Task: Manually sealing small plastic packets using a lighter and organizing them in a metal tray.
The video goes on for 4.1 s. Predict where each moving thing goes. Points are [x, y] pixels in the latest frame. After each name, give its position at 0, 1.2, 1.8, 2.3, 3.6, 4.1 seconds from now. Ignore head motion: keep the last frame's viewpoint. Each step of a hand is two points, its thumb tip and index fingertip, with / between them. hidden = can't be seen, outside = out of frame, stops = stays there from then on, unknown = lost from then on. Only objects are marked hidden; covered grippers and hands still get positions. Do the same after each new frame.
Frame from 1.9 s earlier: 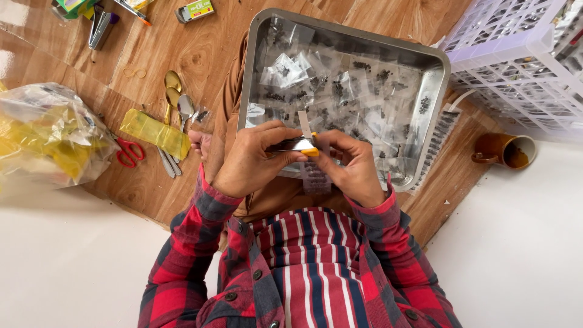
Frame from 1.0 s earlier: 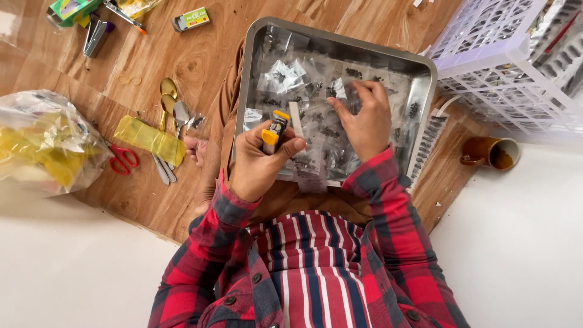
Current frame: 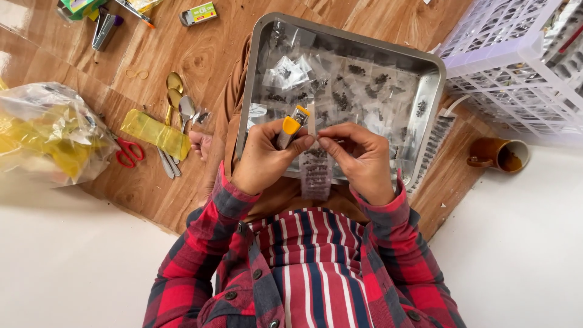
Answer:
yellow and black stapler: [292, 125] [294, 127] [296, 140] [302, 143] [356, 248] [425, 246]
paper strip with stapled packets: [315, 160] [313, 161] [317, 165] [317, 167] [410, 269] [466, 282]
long paper strip with stapled packets: [436, 139] [436, 139] [436, 139] [436, 139] [420, 162] [579, 148]
left hand: [315, 137]/[309, 140] [307, 131]/[303, 133] [303, 153]/[303, 123] [309, 151]/[308, 136] [404, 270]/[408, 272] [473, 272]/[473, 272]
right hand: [319, 138]/[319, 130] [308, 142]/[309, 140] [310, 144]/[313, 139] [312, 150]/[318, 132] [454, 98]/[455, 107] outside

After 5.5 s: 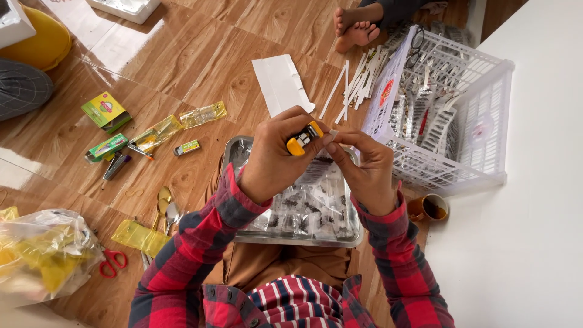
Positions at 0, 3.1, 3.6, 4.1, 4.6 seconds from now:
yellow and black stapler: [304, 138] hidden [200, 201] [210, 197] [213, 192]
metal tray of small packets: [293, 193] [293, 193] [293, 193] [285, 190] [282, 189]
long paper strip with stapled packets: [335, 146] [477, 126] [421, 117] stops
right hand: [327, 144]/[328, 140] [481, 88]/[480, 88] [375, 140]/[377, 131] [322, 146]/[328, 137] [318, 148]/[328, 139]

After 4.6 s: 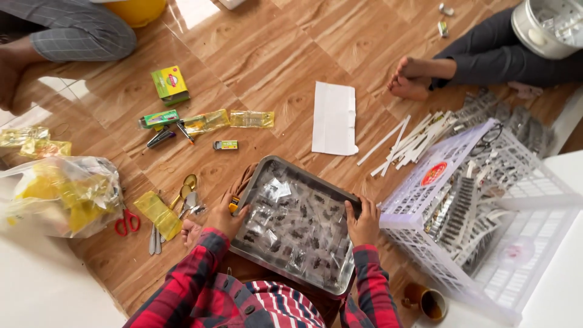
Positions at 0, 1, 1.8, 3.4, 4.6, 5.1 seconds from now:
yellow and black stapler: [234, 204] [221, 218] [204, 232] [215, 234] hidden [160, 258]
metal tray of small packets: [296, 224] [291, 238] [280, 247] [289, 241] hidden [307, 254]
white paper strip: hidden hidden [388, 156] [333, 211] hidden hidden
left hand: [249, 207]/[237, 198] [237, 241]/[237, 217] [217, 243]/[226, 226] [230, 234]/[226, 218] unknown
right hand: [345, 203]/[358, 196] [353, 209]/[355, 206] [375, 167]/[382, 171] [361, 246]/[362, 243] unknown

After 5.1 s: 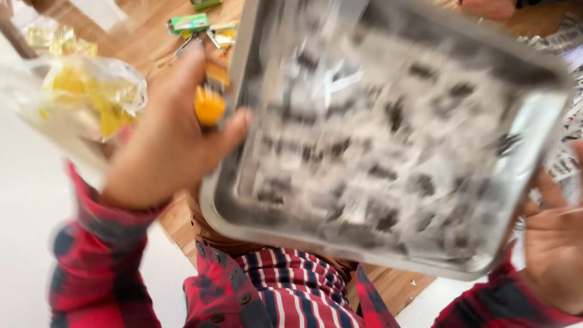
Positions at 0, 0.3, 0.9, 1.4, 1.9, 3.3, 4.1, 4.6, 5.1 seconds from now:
yellow and black stapler: [211, 95] [245, 147] [268, 108] [338, 83] hidden [293, 167] [315, 174] [322, 182] [327, 173]
metal tray of small packets: [383, 132] [329, 169] [317, 175] [319, 174] [319, 174] [324, 167] [344, 187] [339, 183] [339, 183]
white paper strip: hidden [397, 145] [378, 120] [405, 129] [410, 114] [329, 124] [359, 162] [354, 166] [354, 135]
small clear packet of dark seeds: [329, 95] [329, 95] [329, 95] [329, 95] [342, 100] hidden hidden hidden hidden
small clear packet of dark seeds: hidden hidden hidden hidden hidden hidden hidden [351, 201] [337, 200]
left hand: [246, 113]/[231, 81] [255, 150]/[245, 138] [268, 109]/[270, 101] [331, 94]/[331, 87] [341, 106]/[348, 100] [308, 179]/[306, 169] [329, 188]/[328, 183] [335, 195]/[329, 194] [340, 182]/[335, 182]
right hand: [582, 205]/outside [425, 203]/[427, 192] [393, 160]/[389, 160] [410, 173]/[409, 172] [409, 171]/[406, 175] [316, 211]/[328, 207] [329, 249]/[328, 234] [348, 199]/[355, 197] [341, 207]/[340, 201]

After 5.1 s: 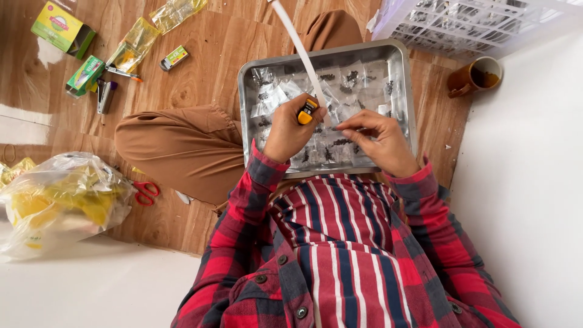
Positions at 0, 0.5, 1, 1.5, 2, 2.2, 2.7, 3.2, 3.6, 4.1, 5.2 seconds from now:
yellow and black stapler: [307, 111] [312, 115] [289, 113] [287, 112] [289, 111] [290, 111] [292, 110] [301, 125] [305, 124] [303, 131] [306, 141]
white paper strip: [304, 56] [323, 79] [277, 57] [274, 60] [280, 66] [282, 65] [279, 64] [291, 61] [290, 64] [302, 65] [328, 76]
small clear packet of dark seeds: [333, 128] [336, 133] [312, 128] [311, 127] [313, 127] [313, 127] [313, 126] [321, 128] [322, 130] [320, 145] [323, 140]
left hand: [325, 109]/[320, 113] [336, 124]/[328, 118] [308, 110]/[301, 109] [309, 113]/[300, 107] [310, 113]/[301, 108] [311, 115]/[302, 109] [313, 113]/[304, 104] [314, 137]/[308, 107] [321, 134]/[315, 115] [310, 140]/[307, 123] [314, 149]/[312, 129]
right hand: [341, 131]/[337, 126] [336, 121]/[339, 111] [313, 118]/[316, 122] [312, 117]/[315, 119] [317, 116]/[318, 120] [315, 117]/[318, 120] [317, 117]/[318, 120] [322, 118]/[323, 115] [319, 115]/[319, 117] [316, 137]/[319, 110] [318, 123]/[324, 123]

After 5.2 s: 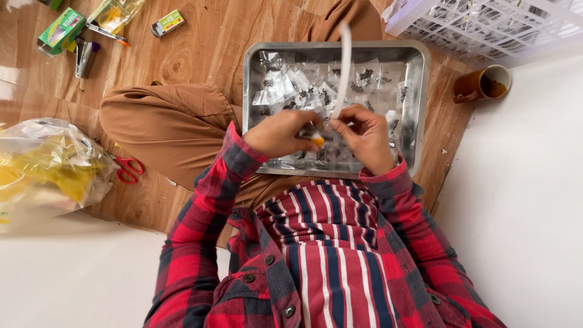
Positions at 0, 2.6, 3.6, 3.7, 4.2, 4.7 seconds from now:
yellow and black stapler: [312, 137] [297, 127] [298, 127] [304, 129] [324, 132] [318, 121]
white paper strip: [345, 71] [328, 70] [327, 75] [334, 79] [366, 67] [340, 68]
small clear packet of dark seeds: [332, 139] hidden [315, 149] [321, 151] [338, 155] [338, 143]
small clear packet of dark seeds: hidden hidden hidden hidden [369, 135] [368, 122]
left hand: [319, 147]/[318, 125] [321, 133]/[315, 133] [318, 134]/[316, 135] [325, 134]/[321, 137] [344, 141]/[340, 139] [341, 124]/[335, 130]

